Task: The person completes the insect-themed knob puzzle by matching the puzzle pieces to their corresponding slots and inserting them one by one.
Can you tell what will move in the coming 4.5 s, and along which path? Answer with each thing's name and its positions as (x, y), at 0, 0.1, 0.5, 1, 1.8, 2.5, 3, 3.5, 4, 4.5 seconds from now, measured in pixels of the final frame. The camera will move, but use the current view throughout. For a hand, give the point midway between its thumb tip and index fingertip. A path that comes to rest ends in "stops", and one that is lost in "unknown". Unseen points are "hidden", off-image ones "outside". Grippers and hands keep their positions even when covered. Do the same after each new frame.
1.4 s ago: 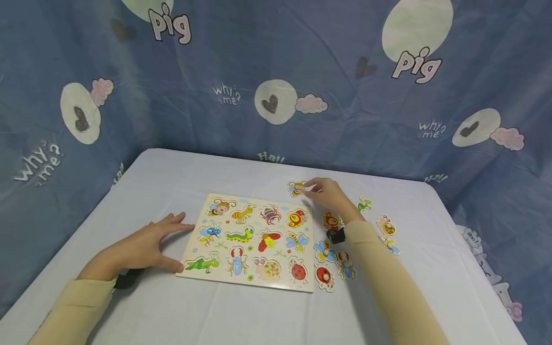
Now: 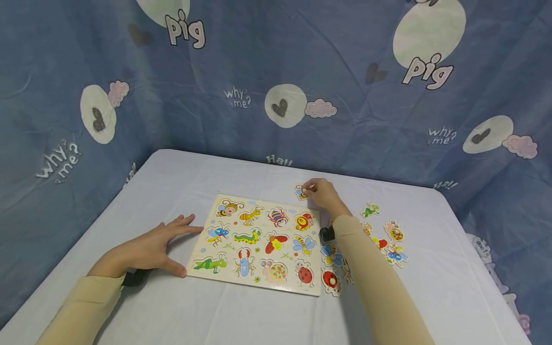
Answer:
bee puzzle piece: (303, 192) (303, 191) (303, 192) (292, 191) (261, 199) (242, 204) (230, 206) (225, 208) stops
right hand: (295, 190) (296, 190) (295, 191) (286, 190) (255, 196) (236, 201) (226, 205) (219, 206) stops

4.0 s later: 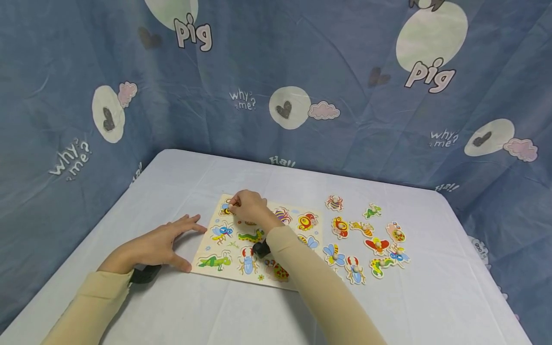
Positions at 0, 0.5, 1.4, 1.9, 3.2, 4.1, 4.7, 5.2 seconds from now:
right hand: (223, 207) (223, 207) (249, 199) (267, 197) (340, 221) (346, 227) (348, 224) (353, 227)

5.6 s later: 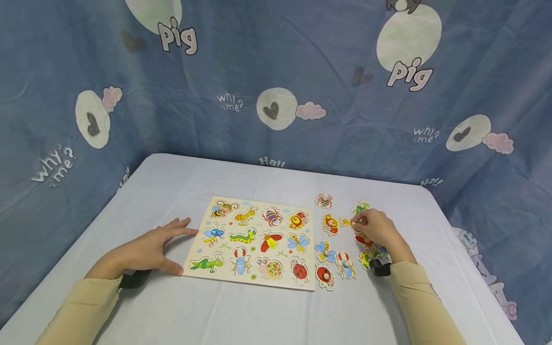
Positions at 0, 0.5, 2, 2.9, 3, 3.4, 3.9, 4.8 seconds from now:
yellow-orange ant puzzle piece: (349, 223) (350, 223) (352, 224) (346, 219) (343, 218) (325, 211) (299, 209) (259, 212)
right hand: (343, 225) (343, 225) (342, 226) (336, 217) (332, 215) (316, 210) (290, 208) (254, 211)

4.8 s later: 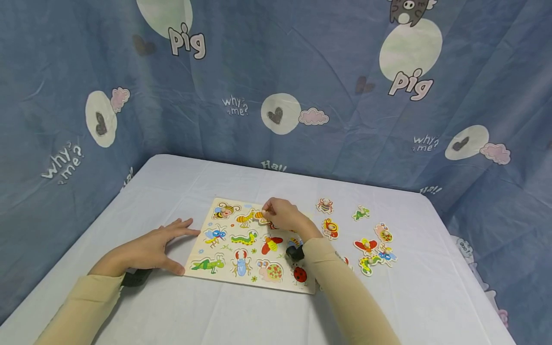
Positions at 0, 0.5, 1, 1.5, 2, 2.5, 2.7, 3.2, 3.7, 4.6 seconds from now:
yellow-orange ant puzzle piece: (260, 215) (249, 219) stops
right hand: (255, 213) (242, 216) (238, 217) (238, 218) (238, 218) (249, 212) (259, 208) (290, 199) (314, 203) (316, 206)

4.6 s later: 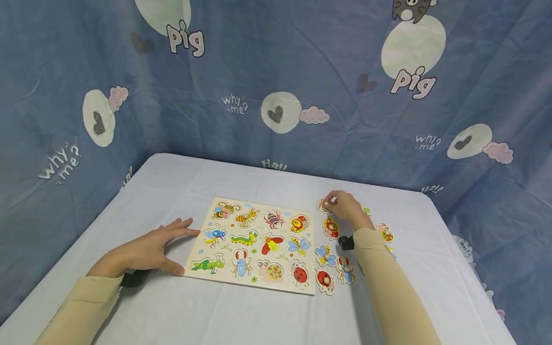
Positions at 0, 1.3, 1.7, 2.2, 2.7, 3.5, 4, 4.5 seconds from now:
striped spider puzzle piece: (325, 205) (325, 205) (325, 205) (325, 205) (324, 205) (313, 203) (305, 205) (292, 210)
right hand: (317, 205) (319, 207) (318, 205) (319, 205) (317, 203) (307, 202) (298, 204) (284, 208)

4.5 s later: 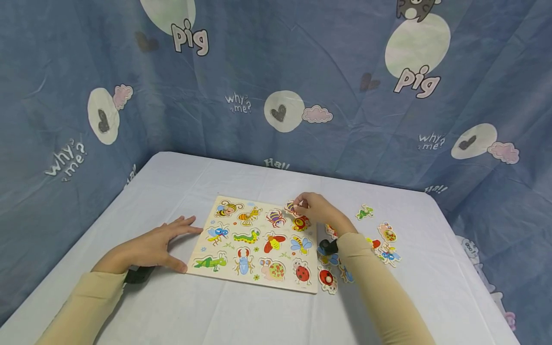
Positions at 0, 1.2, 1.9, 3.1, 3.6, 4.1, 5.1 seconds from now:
striped spider puzzle piece: (294, 209) (276, 217) stops
right hand: (286, 207) (270, 215) (269, 216) (269, 218) (280, 214) (307, 212) (327, 222)

